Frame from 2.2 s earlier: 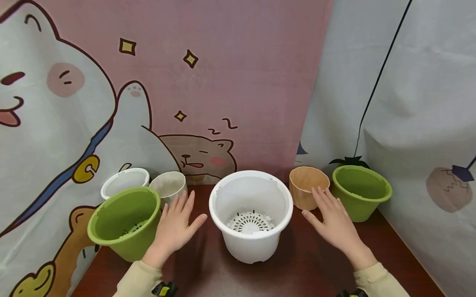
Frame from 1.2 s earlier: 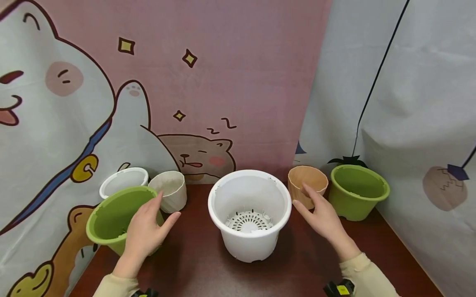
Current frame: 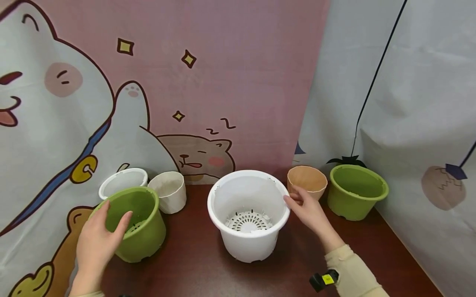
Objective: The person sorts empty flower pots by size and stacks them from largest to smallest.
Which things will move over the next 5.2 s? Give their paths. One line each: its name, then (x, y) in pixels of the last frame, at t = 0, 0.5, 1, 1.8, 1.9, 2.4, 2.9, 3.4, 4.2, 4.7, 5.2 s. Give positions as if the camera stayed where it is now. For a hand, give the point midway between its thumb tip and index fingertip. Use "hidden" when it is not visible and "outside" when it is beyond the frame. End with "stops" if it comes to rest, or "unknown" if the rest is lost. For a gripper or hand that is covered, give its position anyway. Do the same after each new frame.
larger green flower pot: (127, 224) (127, 224) (127, 224) (127, 224) (127, 224) (127, 224) (127, 224) (127, 224) (125, 218) (126, 212) (127, 202)
left hand: (123, 208) (101, 214) (87, 215) (86, 214) (86, 214) (91, 217) (95, 227) (94, 230) (93, 228) (88, 223) (86, 213)

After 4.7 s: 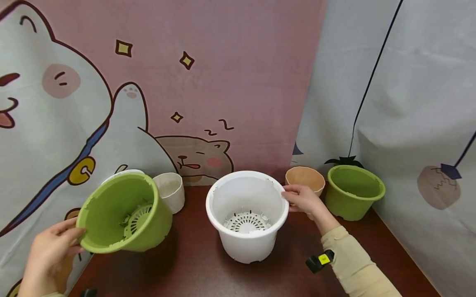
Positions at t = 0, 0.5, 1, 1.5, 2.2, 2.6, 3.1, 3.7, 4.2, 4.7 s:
larger green flower pot: (124, 213) (125, 203) (135, 191) (146, 180) (172, 168) (191, 164) (211, 165) (227, 170) (236, 178) (242, 190)
left hand: (86, 224) (84, 214) (100, 197) (109, 185) (138, 169) (155, 162) (178, 159) (195, 162) (205, 167) (214, 175)

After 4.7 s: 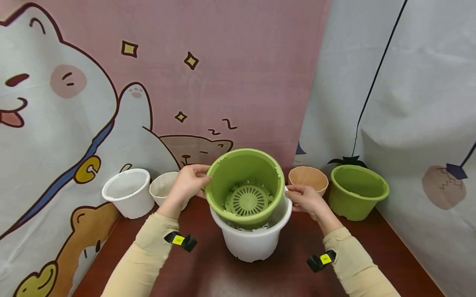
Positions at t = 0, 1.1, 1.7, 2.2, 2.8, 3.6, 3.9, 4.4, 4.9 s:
larger green flower pot: (245, 189) (250, 198) stops
left hand: (218, 174) (226, 187) (227, 187) (227, 187) (224, 184) (218, 181) (219, 183) (218, 187) (219, 191)

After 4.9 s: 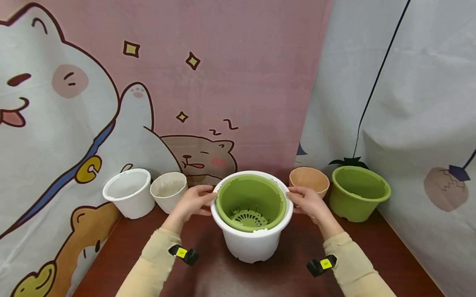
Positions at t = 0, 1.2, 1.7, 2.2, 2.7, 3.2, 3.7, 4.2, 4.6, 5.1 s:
right hand: (292, 193) (301, 192) (315, 191) (336, 192) (359, 198) (378, 201) (390, 200) (395, 197) (384, 189) (366, 191)

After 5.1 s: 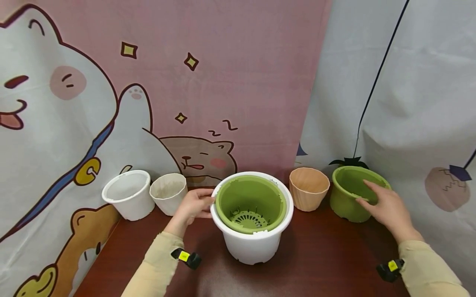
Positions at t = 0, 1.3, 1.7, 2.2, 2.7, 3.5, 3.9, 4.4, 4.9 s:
smaller green flower pot: (360, 194) (360, 194) (360, 194) (360, 195) (364, 197) (369, 199) (373, 196) (372, 185) (356, 175)
right hand: (367, 191) (359, 199) (360, 199) (363, 200) (369, 201) (385, 200) (393, 197) (395, 189) (382, 182)

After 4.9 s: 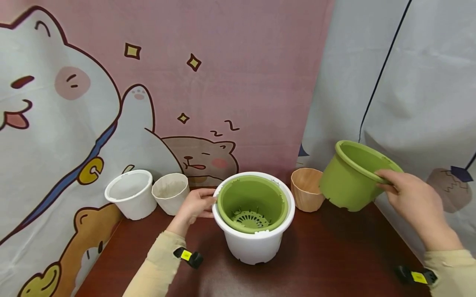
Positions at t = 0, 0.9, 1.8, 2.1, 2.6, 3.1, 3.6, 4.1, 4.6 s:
smaller green flower pot: (358, 176) (331, 162) (297, 161) (285, 164) (273, 174) (265, 182) (258, 191) (256, 195) (254, 200)
right hand: (383, 183) (359, 170) (324, 168) (311, 171) (300, 178) (291, 185) (283, 197) (279, 204) (275, 208)

